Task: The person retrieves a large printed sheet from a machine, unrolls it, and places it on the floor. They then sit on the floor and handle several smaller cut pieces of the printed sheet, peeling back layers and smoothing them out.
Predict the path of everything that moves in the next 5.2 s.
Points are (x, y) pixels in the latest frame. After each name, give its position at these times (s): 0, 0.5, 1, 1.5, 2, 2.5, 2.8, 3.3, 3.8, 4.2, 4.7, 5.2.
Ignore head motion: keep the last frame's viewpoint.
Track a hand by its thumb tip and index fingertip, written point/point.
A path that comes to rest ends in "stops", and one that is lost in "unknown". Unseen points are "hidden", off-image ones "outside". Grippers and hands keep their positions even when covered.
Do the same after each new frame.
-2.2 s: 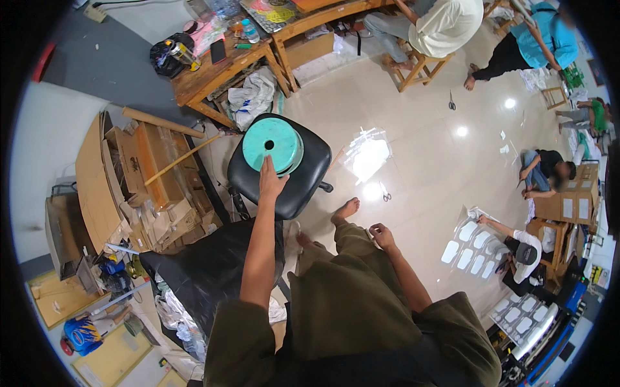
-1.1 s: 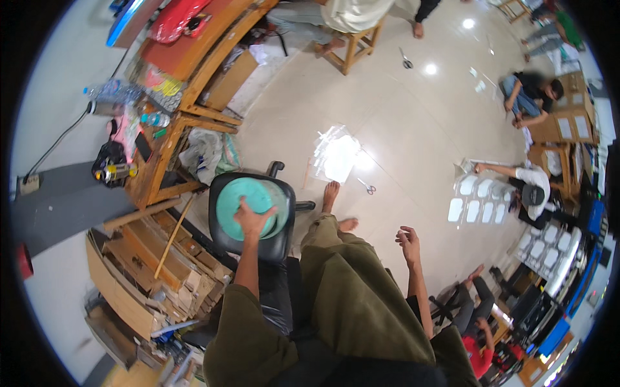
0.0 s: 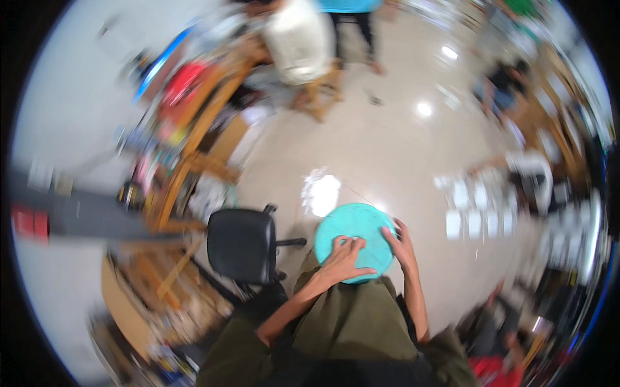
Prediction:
teal plastic stool: (355, 242) (366, 257) (352, 273) (391, 293) (408, 291) (384, 278) (358, 270) (326, 283) stops
left hand: (373, 270)/(362, 244) (366, 292)/(372, 269) (345, 295)/(352, 272) (390, 305)/(396, 286) (397, 315)/(411, 301) (369, 291)/(379, 289) (349, 284)/(355, 282) (357, 276)/(359, 272) (369, 267)/(372, 261) (373, 278)/(377, 273) (355, 222)/(355, 214) (323, 217)/(318, 209)
right hand: (385, 231)/(396, 221) (397, 266)/(393, 255) (388, 285)/(383, 279) (392, 326)/(391, 326) (414, 306)/(407, 303) (393, 291)/(400, 291) (365, 274)/(373, 273) (331, 281)/(337, 279) (395, 258)/(396, 258) (394, 252)/(397, 249) (384, 277)/(389, 274) (375, 278)/(381, 273)

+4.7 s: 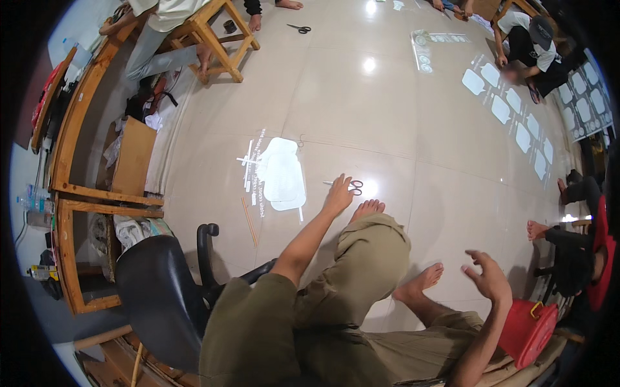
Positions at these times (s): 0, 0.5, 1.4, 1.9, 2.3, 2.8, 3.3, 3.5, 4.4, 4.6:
clear sheet with green speech bubble: (281, 181) (284, 179) (455, 184) (533, 259) (545, 249) (532, 280) (519, 270) (537, 274) (523, 264) (525, 256)
left hand: (352, 189)/(347, 175) (297, 205)/(283, 195) (450, 144)/(456, 130) (517, 238)/(525, 232) (530, 238)/(534, 233) (509, 280)/(521, 278) (490, 275)/(517, 251) (422, 156)/(422, 131) (321, 210)/(308, 195) (316, 215)/(307, 200)
right hand: (467, 266)/(471, 255) (449, 278)/(456, 260) (473, 233)/(510, 193) (530, 263)/(537, 248) (542, 254)/(546, 248) (543, 269)/(514, 257) (534, 271)/(530, 260) (545, 278)/(541, 267) (539, 272)/(531, 262) (540, 264)/(532, 255)

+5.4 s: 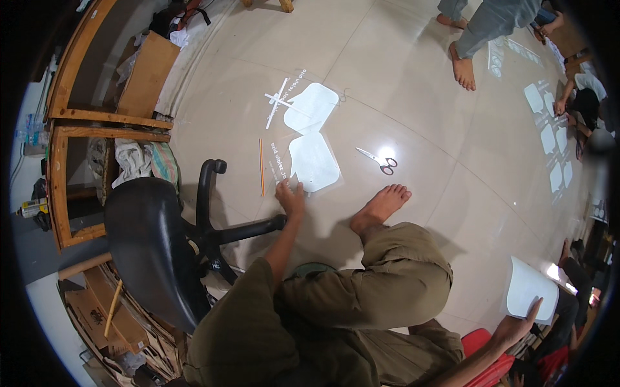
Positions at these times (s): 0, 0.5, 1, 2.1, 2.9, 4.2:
clear sheet with green speech bubble: (531, 291) (530, 308) (526, 315) (525, 343) (539, 341) (508, 304)
clear sheet with green speech bubble: (309, 163) (319, 163) (326, 148) (560, 193) (536, 211) (505, 321)
left hand: (302, 184)/(286, 180) (302, 188)/(272, 192) (315, 160)/(311, 138) (519, 188)/(525, 143) (545, 142)/(544, 153) (510, 289)/(500, 287)
right hand: (539, 303)/(537, 288) (535, 310)/(535, 297) (531, 324)/(537, 310) (529, 353)/(538, 355) (526, 362)/(539, 351) (488, 323)/(491, 322)

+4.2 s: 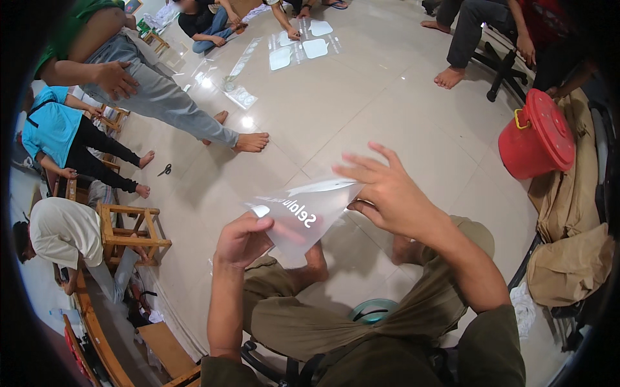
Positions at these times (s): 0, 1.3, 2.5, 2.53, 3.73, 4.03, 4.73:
clear sheet with green speech bubble: (334, 186) (393, 142) (437, 104) (431, 104) (419, 105) stops
clear sheet with green speech bubble: (295, 218) (211, 161) (201, 173) (200, 173) (205, 170) (205, 173) (189, 212)
left hand: (261, 216)/(291, 208) (197, 191)/(191, 182) (190, 191)/(189, 184) (191, 192)/(190, 185) (191, 189)/(190, 180) (193, 189)/(192, 180) (160, 215)/(179, 187)
right hand: (357, 209)/(357, 205) (450, 127)/(446, 117) (499, 112)/(491, 100) (499, 113)/(491, 101) (482, 112)/(477, 106) (486, 112)/(483, 105) (488, 111)/(484, 103)

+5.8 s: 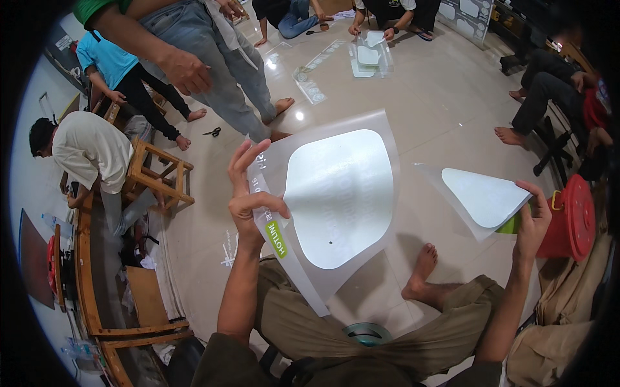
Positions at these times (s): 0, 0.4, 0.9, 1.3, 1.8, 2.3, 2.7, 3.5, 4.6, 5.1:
clear sheet with green speech bubble: (477, 200) (458, 220) (446, 236) (455, 237) (439, 217) (407, 185) (408, 230) (408, 214) (414, 212) (414, 219)
clear sheet with green speech bubble: (327, 203) (326, 195) (308, 188) (316, 185) (331, 176) (362, 168) (369, 229) (365, 218) (349, 218) (349, 219)
left hand: (291, 205)/(290, 209) (277, 196)/(280, 205) (269, 190)/(266, 201) (275, 181)/(267, 197) (307, 187)/(298, 176) (360, 200)/(359, 192) (372, 271)/(367, 240) (370, 251)/(363, 235) (375, 255)/(363, 236) (380, 267)/(362, 244)
right hand: (521, 196)/(520, 186) (521, 234)/(516, 218) (516, 237)/(512, 233) (522, 238)/(517, 233) (474, 198)/(475, 185) (423, 206)/(421, 201) (414, 257)/(410, 247) (405, 248)/(411, 234) (389, 254)/(396, 236) (382, 259)/(398, 243)

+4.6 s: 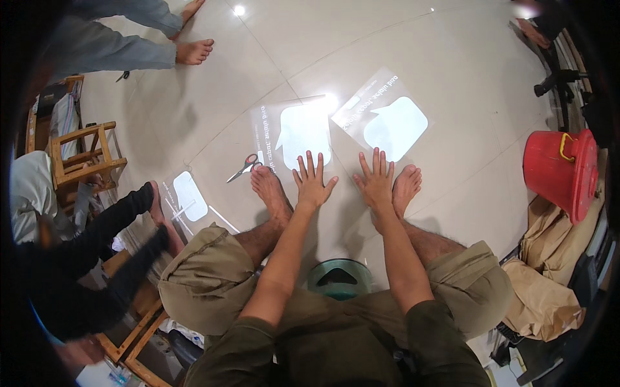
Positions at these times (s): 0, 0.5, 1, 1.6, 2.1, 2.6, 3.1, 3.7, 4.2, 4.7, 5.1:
clear sheet with green speech bubble: (385, 118) (385, 126) (385, 126) (385, 126) (380, 117) (385, 104) (302, 133) (305, 135) (301, 124) (281, 86) (157, 191)
clear sheet with green speech bubble: (295, 136) (295, 138) (295, 138) (295, 138) (295, 138) (295, 138) (281, 144) (294, 142) (288, 136) (256, 126) (154, 209)
left hand: (337, 178)/(319, 155) (345, 194)/(320, 163) (341, 197)/(318, 164) unknown
right hand: (355, 177)/(363, 153) (347, 183)/(365, 160) (347, 185)/(364, 162) (346, 184)/(364, 161) (372, 165)/(384, 136) (376, 127)/(380, 118) (317, 173)/(311, 153) (317, 134)/(332, 102) (323, 128)/(322, 116) (392, 82)/(384, 71) (395, 150)/(397, 137)

